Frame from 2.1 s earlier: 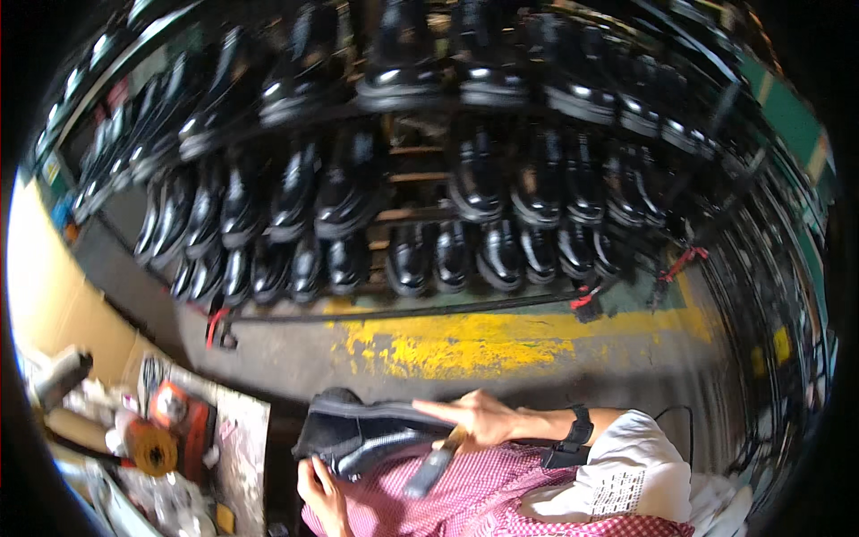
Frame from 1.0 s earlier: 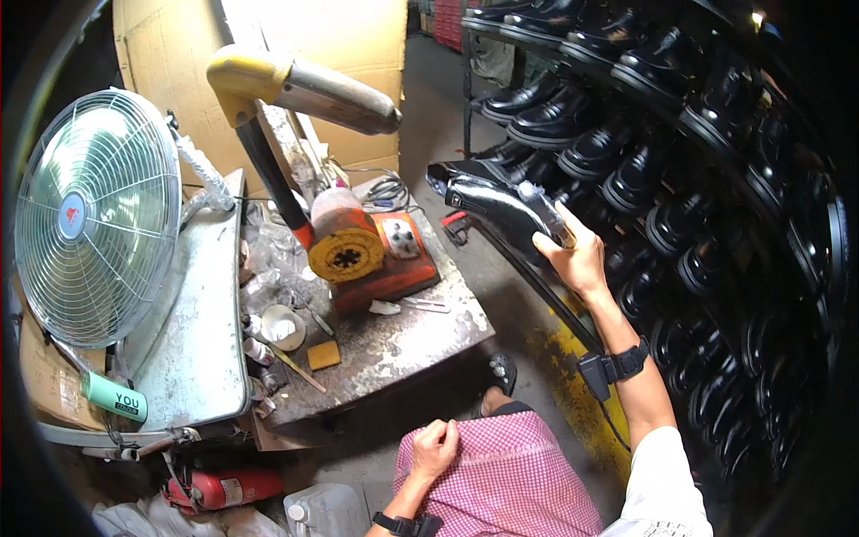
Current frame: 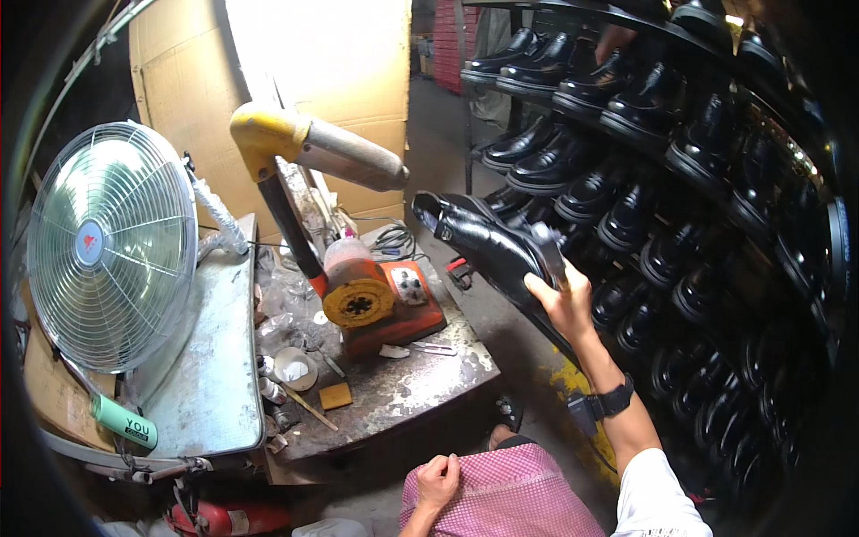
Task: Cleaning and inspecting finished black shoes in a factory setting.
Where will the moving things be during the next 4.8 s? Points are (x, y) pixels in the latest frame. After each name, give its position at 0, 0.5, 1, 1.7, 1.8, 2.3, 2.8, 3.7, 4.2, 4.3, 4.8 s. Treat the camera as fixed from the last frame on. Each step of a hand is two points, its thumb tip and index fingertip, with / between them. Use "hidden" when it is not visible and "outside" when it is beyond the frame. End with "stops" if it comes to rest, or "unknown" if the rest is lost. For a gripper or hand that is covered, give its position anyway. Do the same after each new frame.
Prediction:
small brush with wooden handle: (550, 255) (665, 415) (685, 467) (757, 354) (748, 366) (725, 313) (659, 427) (692, 294) (664, 354) (599, 363) (633, 349)
black leather slip-on shoe: (490, 248) (563, 426) (626, 433) (755, 317) (748, 339) stops
black leather slip-on shoe: (699, 289) (699, 289) (699, 289) (699, 289) (699, 289) (709, 283) (582, 380) (520, 403) (524, 409) (524, 413) (534, 418)
left hand: (455, 456)/(448, 471) (453, 386)/(487, 384) (565, 393)/(568, 377) (568, 455)/(572, 450) (568, 454)/(573, 449) (573, 453)/(578, 448) (580, 434)/(563, 407) (500, 440)/(519, 438) (523, 447)/(514, 430) (524, 450)/(511, 431) (523, 451)/(505, 430)
right hand: (531, 281)/(550, 248) (630, 451)/(621, 402) (647, 491)/(649, 457) (748, 342)/(731, 353) (730, 354)/(711, 361) (702, 295)/(690, 305) (629, 431)/(631, 424) (685, 317)/(697, 318) (609, 382)/(615, 367) (554, 412)/(561, 395) (582, 387)/(591, 410)

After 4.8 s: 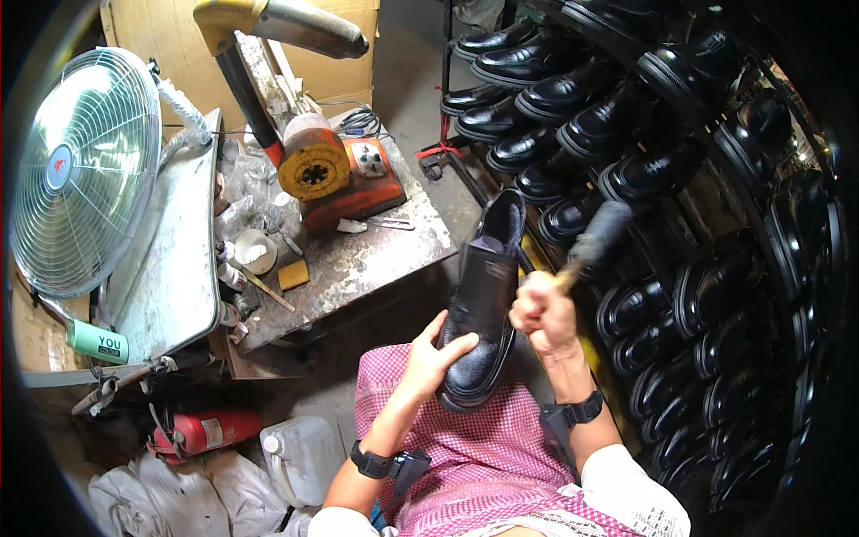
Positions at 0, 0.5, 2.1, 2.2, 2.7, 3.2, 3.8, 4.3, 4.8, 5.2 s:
small brush with wooden handle: (591, 246) (543, 292) (605, 323) (601, 322) (599, 329) (603, 358) (612, 340) (605, 354) stops
black leather slip-on shoe: (483, 302) (473, 256) (507, 285) (502, 288) (499, 292) (504, 284) (576, 285) (665, 260) (683, 235) (683, 235)
black leather slip-on shoe: (651, 175) (651, 175) (651, 175) (651, 175) (651, 175) (651, 175) (651, 175) (651, 175) (638, 182) (627, 189)
left hand: (470, 335)/(455, 313) (495, 304)/(446, 286) (458, 294)/(454, 275) (457, 290)/(454, 277) (433, 299)/(439, 298) (484, 338)/(461, 290) (544, 353)/(547, 291) (668, 256)/(656, 242) (651, 171)/(643, 150) (637, 168)/(614, 168)
right hand: (534, 274)/(542, 301) (526, 334)/(518, 317) (556, 356)/(568, 317) (552, 356)/(559, 319) (546, 360)/(559, 320) (543, 374)/(571, 326) (579, 355)/(573, 348) (575, 368)/(568, 360) stops

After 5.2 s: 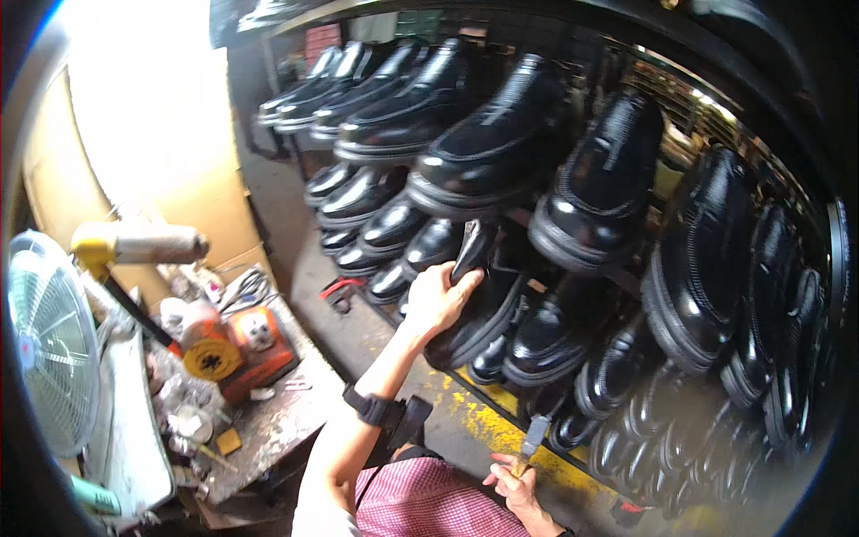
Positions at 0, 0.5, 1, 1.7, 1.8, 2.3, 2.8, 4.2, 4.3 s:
small brush with wooden handle: (532, 443) (439, 416) (463, 406) (472, 382) (389, 424) (359, 452) (519, 427) (516, 435) (483, 427)
black leather slip-on shoe: (479, 298) (373, 403) (360, 431) (364, 430) (363, 428) (379, 421) (360, 413) (503, 291) (503, 291)
left hand: (480, 274)/(462, 280) (361, 426)/(365, 426) (368, 477)/(354, 439) (388, 477)/(325, 439) (383, 470)/(320, 437) (389, 473)/(329, 441) (368, 467)/(305, 449) (472, 236)/(463, 219) (390, 229)/(388, 217)
right hand: (494, 468)/(492, 458) (391, 469)/(415, 418) (408, 452)/(417, 433) (410, 433)/(417, 435) (389, 453)/(390, 441) (400, 460)/(404, 452) (478, 461)/(492, 474) (502, 456)/(507, 468) (469, 448)/(476, 462)

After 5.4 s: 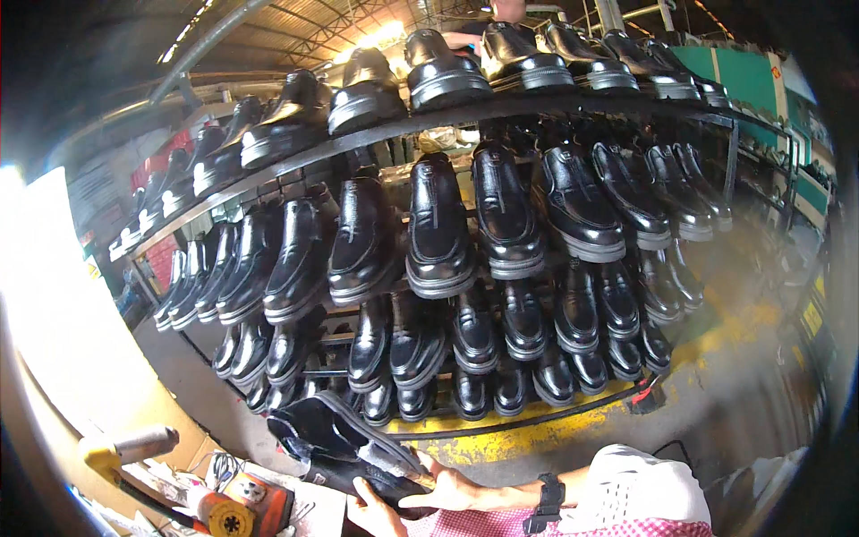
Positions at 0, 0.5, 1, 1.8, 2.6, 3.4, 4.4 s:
small brush with wooden handle: (400, 469) (474, 450) (506, 447) (474, 434) (458, 445) hidden (470, 399)
black leather slip-on shoe: (346, 443) (422, 483) (460, 464) (400, 427) (365, 462) (420, 453) (391, 479)
left hand: (360, 477)/(369, 484) (285, 429)/(258, 387) (351, 145)/(348, 58) (389, 451)/(381, 429) (358, 503)/(352, 484) (407, 501)/(399, 498) (344, 525)/(342, 528)
right hand: (404, 502)/(415, 447) (474, 497)/(466, 484) (515, 457)/(498, 447) (456, 424)/(444, 407) (458, 485)/(445, 464) (463, 500)/(446, 473) (479, 454)/(474, 439)

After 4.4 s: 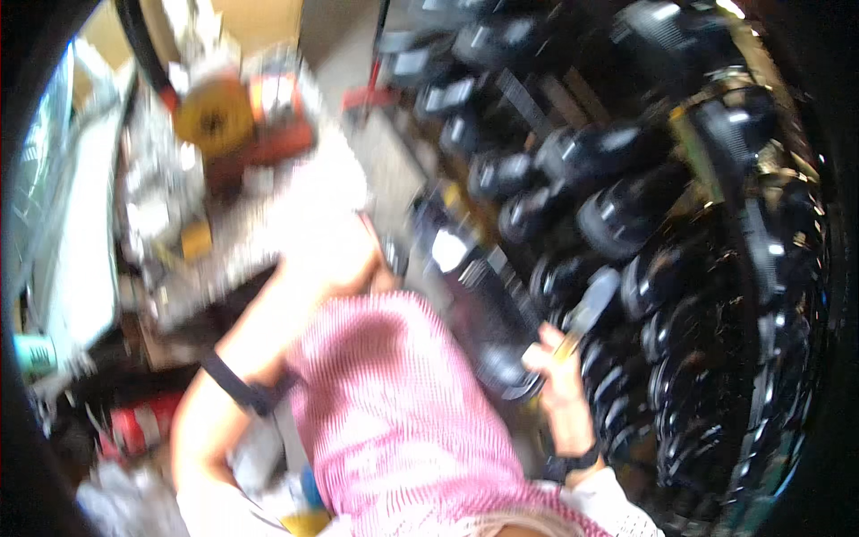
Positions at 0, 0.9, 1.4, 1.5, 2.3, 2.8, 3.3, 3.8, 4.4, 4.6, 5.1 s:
small brush with wooden handle: (585, 311) (566, 319) (574, 307) (576, 305) (429, 313) (414, 302) (409, 303) (490, 280) (553, 318) (542, 341) (568, 369)
black leather slip-on shoe: (481, 298) (475, 291) (475, 296) (473, 313) (364, 313) (371, 316) (370, 320) (381, 308) (583, 369) (511, 323) (525, 272)
left hand: (343, 254)/(338, 254) (435, 250)/(431, 278) (401, 264)/(373, 190) (421, 309)/(420, 220) (331, 302)/(346, 307) (343, 311)/(363, 311) (334, 310)/(359, 309) (325, 290)/(350, 284) (590, 326)/(596, 291) (572, 352)/(580, 330) (438, 317)/(437, 285)
right hand: (528, 354)/(533, 332) (521, 357)/(511, 331) (555, 350)/(520, 339) (556, 355)/(527, 343) (469, 343)/(462, 319) (453, 324)/(446, 306) (448, 324)/(439, 306) (479, 309)/(492, 309) (557, 347)/(558, 335) (514, 382)/(516, 366) (513, 382)/(523, 356)

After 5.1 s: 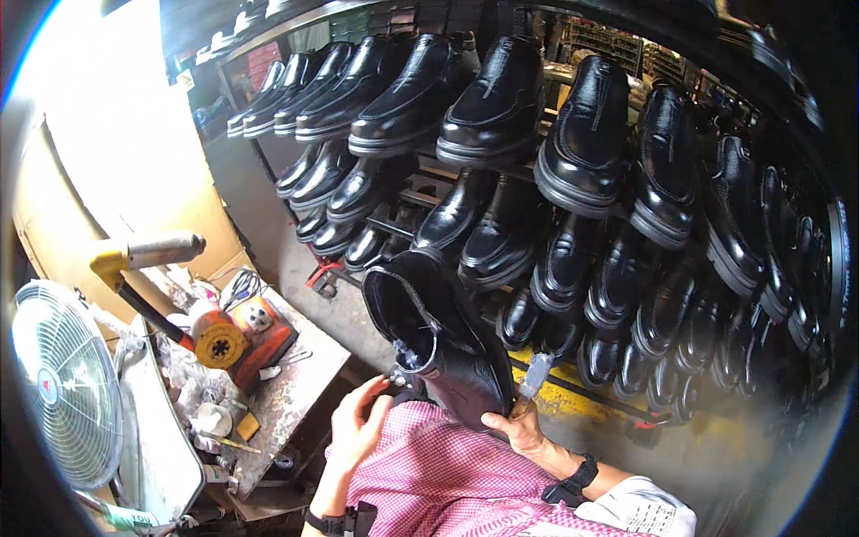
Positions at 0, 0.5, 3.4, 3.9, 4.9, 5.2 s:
small brush with wooden handle: (532, 381) (489, 380) hidden (479, 391) (466, 416) (499, 382)
black leather slip-on shoe: (443, 336) (407, 340) (385, 299) (397, 348) (398, 359) (407, 371)
left hand: (388, 400)/(380, 380) (441, 397)/(387, 359) (378, 360)/(376, 356) (380, 384)/(394, 378) (403, 375)/(395, 378) (383, 373)/(379, 379)
right hand: (484, 418)/(487, 394) (464, 420)/(458, 391) (423, 428)/(422, 395) (440, 418)/(462, 376) (441, 411)/(456, 367) (462, 412)/(467, 370)

